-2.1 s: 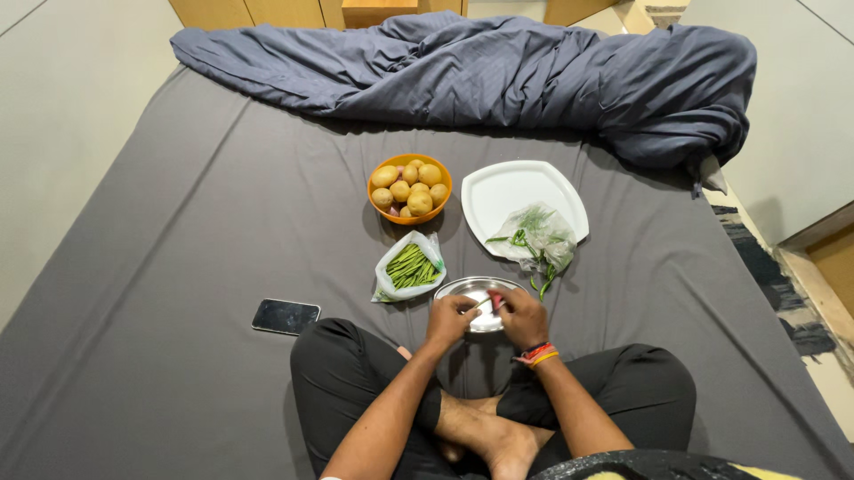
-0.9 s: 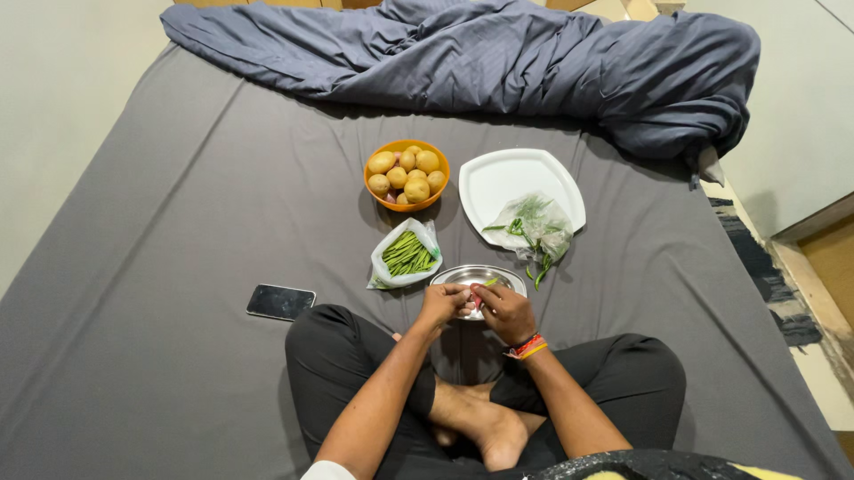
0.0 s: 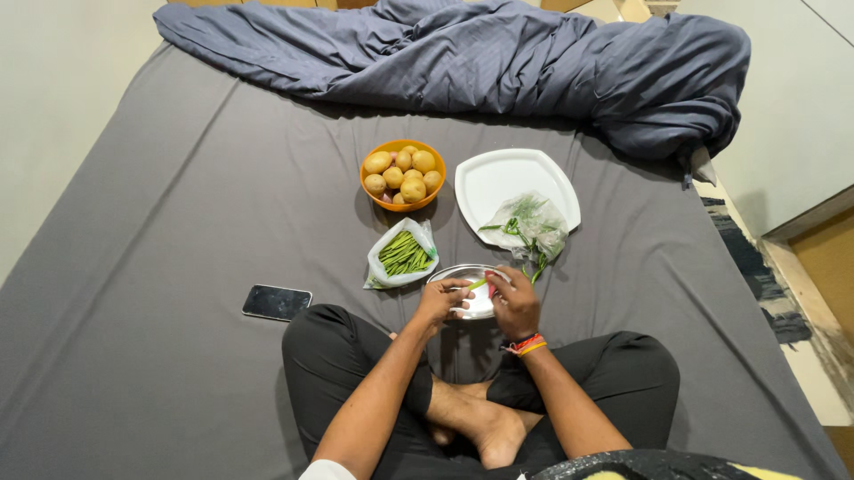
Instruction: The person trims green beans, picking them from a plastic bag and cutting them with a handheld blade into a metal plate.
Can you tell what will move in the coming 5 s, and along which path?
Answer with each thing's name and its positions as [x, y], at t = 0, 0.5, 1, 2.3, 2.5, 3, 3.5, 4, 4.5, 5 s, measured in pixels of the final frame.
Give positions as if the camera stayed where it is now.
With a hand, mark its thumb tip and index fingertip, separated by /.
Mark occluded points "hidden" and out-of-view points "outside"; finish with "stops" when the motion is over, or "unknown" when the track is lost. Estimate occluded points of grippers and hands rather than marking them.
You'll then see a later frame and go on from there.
small red cloth: [492, 285] [491, 285] [506, 283] [476, 297] [477, 294] [478, 305] [491, 298] [491, 300] [533, 286] [532, 283]
single green chili: [476, 284] [477, 288] [483, 292] [457, 291] [457, 288] [453, 279] [473, 280] [482, 281] [491, 282] [500, 283]
right hand: [497, 291]/[490, 274] [497, 291]/[492, 275] [509, 284]/[507, 275] [480, 309]/[475, 297] [483, 306]/[478, 295] [480, 302]/[474, 299] [498, 290]/[489, 286] [501, 291]/[490, 300] [543, 272]/[532, 274] [542, 273]/[532, 276]

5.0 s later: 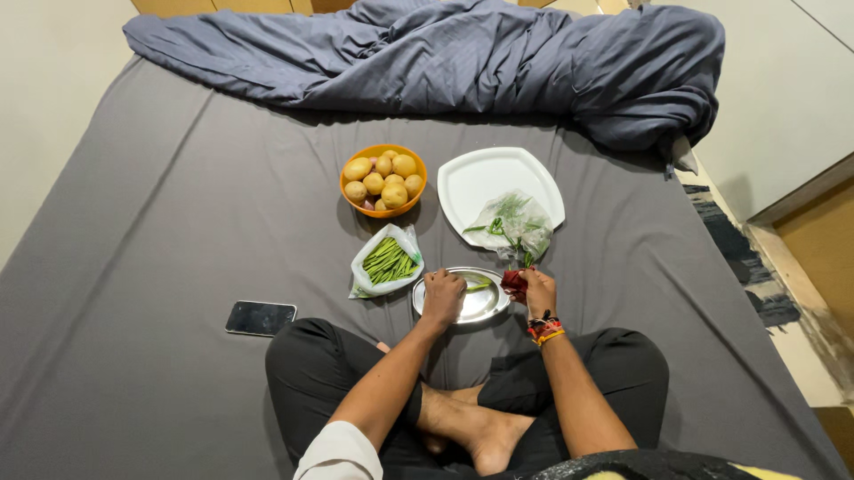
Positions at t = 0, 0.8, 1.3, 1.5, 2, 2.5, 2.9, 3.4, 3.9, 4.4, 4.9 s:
small red cloth: [514, 283] [507, 288] [504, 289] [502, 291] [506, 295] [503, 296] [509, 302] stops
small bunch of green chilies: [524, 261] [524, 261] [524, 261] [524, 261] [524, 261] [524, 261] [524, 261] [524, 261] [524, 267] [529, 243] [525, 234]
left hand: [465, 290]/[464, 289] [461, 293]/[456, 261] [461, 294]/[463, 273] [464, 295]/[467, 276] [458, 292]/[462, 275] [454, 291]/[457, 273] [467, 281]/[458, 271] [465, 277]/[460, 275] [474, 277]/[468, 276] [472, 228]/[469, 228] [480, 224]/[475, 223]
right hand: [525, 271]/[515, 275] [514, 277]/[506, 281] [511, 277]/[505, 284] [508, 278]/[502, 286] [514, 284]/[512, 288] [504, 290]/[513, 283] [585, 320]/[605, 318] [577, 322]/[590, 323] [521, 263]/[520, 255] [520, 267]/[514, 265] [515, 265]/[512, 261]

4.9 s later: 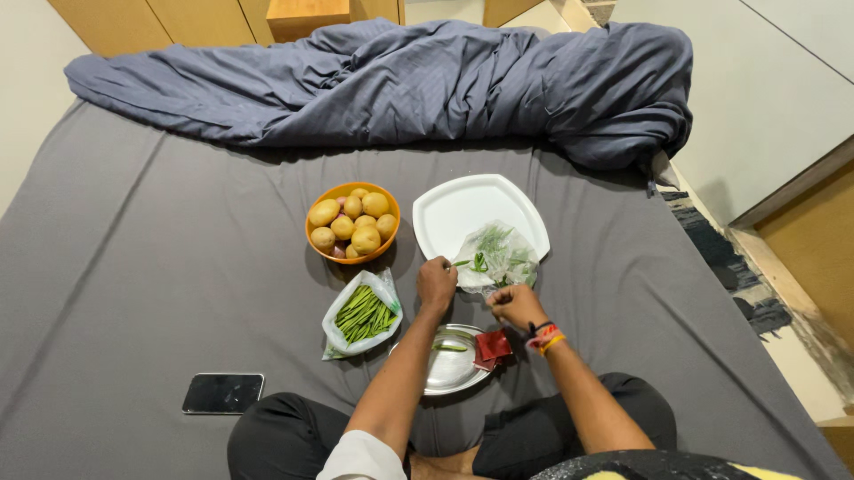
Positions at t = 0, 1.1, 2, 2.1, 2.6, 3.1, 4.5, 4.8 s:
clear plastic bag of dark green chilies: [496, 257] [498, 259] [548, 343] [547, 344] [546, 343] [543, 341] [536, 346] [537, 350]
left hand: [454, 268]/[449, 266] [455, 265]/[446, 250] [508, 323]/[503, 327] [512, 332]/[500, 331] [514, 321]/[508, 323] [515, 331]/[507, 327] [492, 333]/[469, 325] [512, 334]/[500, 339]
right hand: [494, 310]/[491, 305] [523, 269]/[540, 246] [571, 308]/[572, 311] [559, 323]/[575, 319] [577, 310]/[582, 314] [568, 307]/[574, 309] [565, 316]/[610, 292] [569, 316]/[588, 294]

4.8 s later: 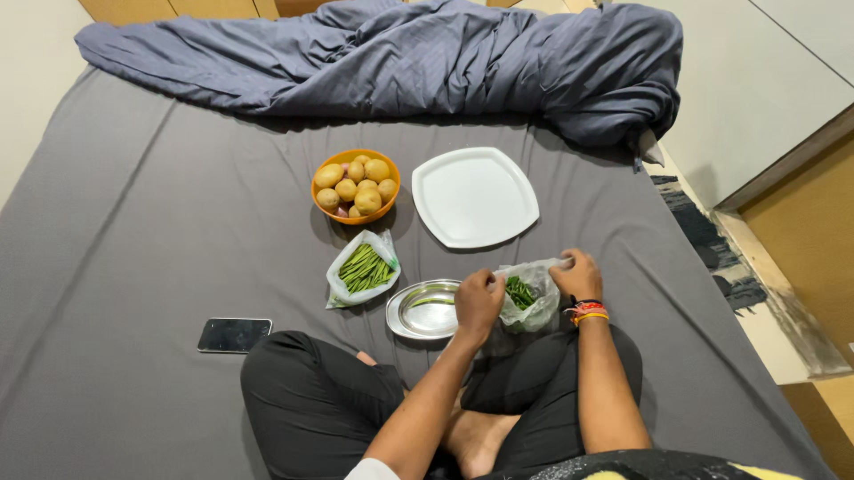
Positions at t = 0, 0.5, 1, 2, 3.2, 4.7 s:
left hand: [502, 275]/[492, 281] [502, 283]/[499, 280] [490, 278]/[500, 278] [504, 279]/[495, 274] [511, 271]/[513, 262] [503, 261]/[496, 260]
right hand: [554, 268]/[571, 249] [542, 276]/[541, 270] [558, 261]/[550, 266] [564, 262]/[564, 264] [557, 282]/[561, 279] [559, 264]/[559, 266]

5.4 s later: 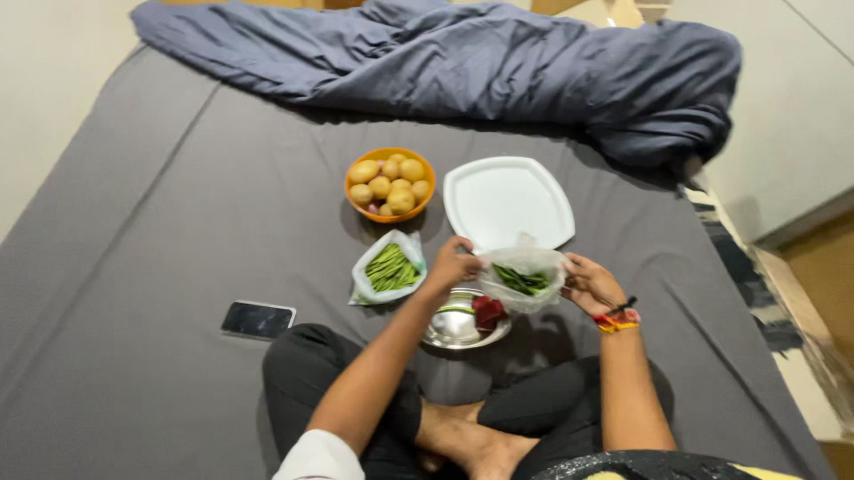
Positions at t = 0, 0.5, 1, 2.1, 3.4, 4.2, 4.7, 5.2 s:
clear plastic bag of dark green chilies: [523, 277] [374, 256] [330, 232] [277, 259] stops
left hand: [478, 263]/[471, 251] [339, 248]/[345, 236] [315, 249]/[311, 245] [401, 273]/[404, 278] [430, 291]/[433, 295] [426, 297]/[430, 300] [428, 303]/[431, 307] [439, 305]/[446, 306]
right hand: [566, 265]/[557, 257] [408, 228]/[397, 230] [354, 225]/[347, 213] [386, 345]/[394, 326] [425, 379]/[440, 354] [417, 405]/[434, 369] [426, 383]/[446, 350] [445, 345]/[452, 329]

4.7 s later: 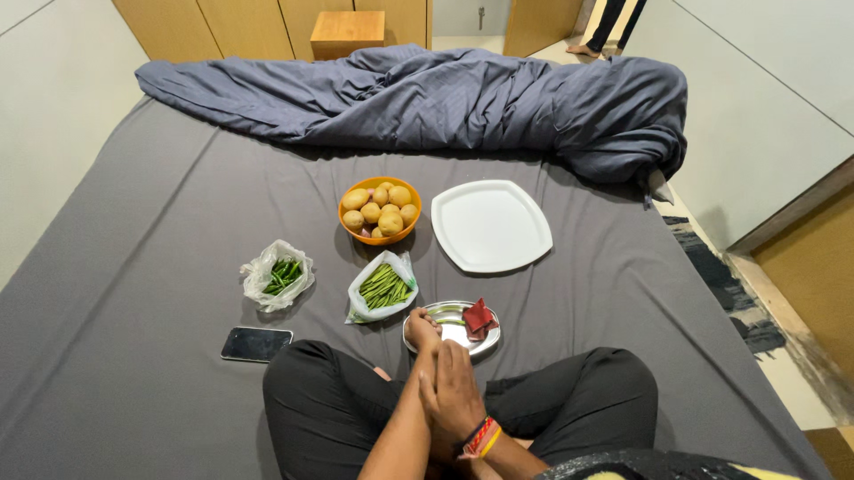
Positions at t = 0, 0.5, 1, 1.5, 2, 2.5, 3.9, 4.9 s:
small red cloth: [476, 319] [476, 319] [476, 319] [476, 319] [475, 319] [474, 318] [465, 319] [454, 307]
left hand: [419, 311]/[423, 314] [430, 310]/[437, 311] [521, 348]/[519, 338] [523, 355]/[503, 335] [432, 307]/[429, 299] [441, 342]/[441, 330] [439, 292]/[471, 300] [451, 313]/[456, 299]
right hand: [422, 375]/[439, 343] [437, 340]/[443, 326] [491, 309]/[507, 301] [505, 313]/[516, 304] [480, 311]/[491, 294] [480, 303]/[481, 298] [466, 302]/[465, 296] [460, 320]/[458, 312]

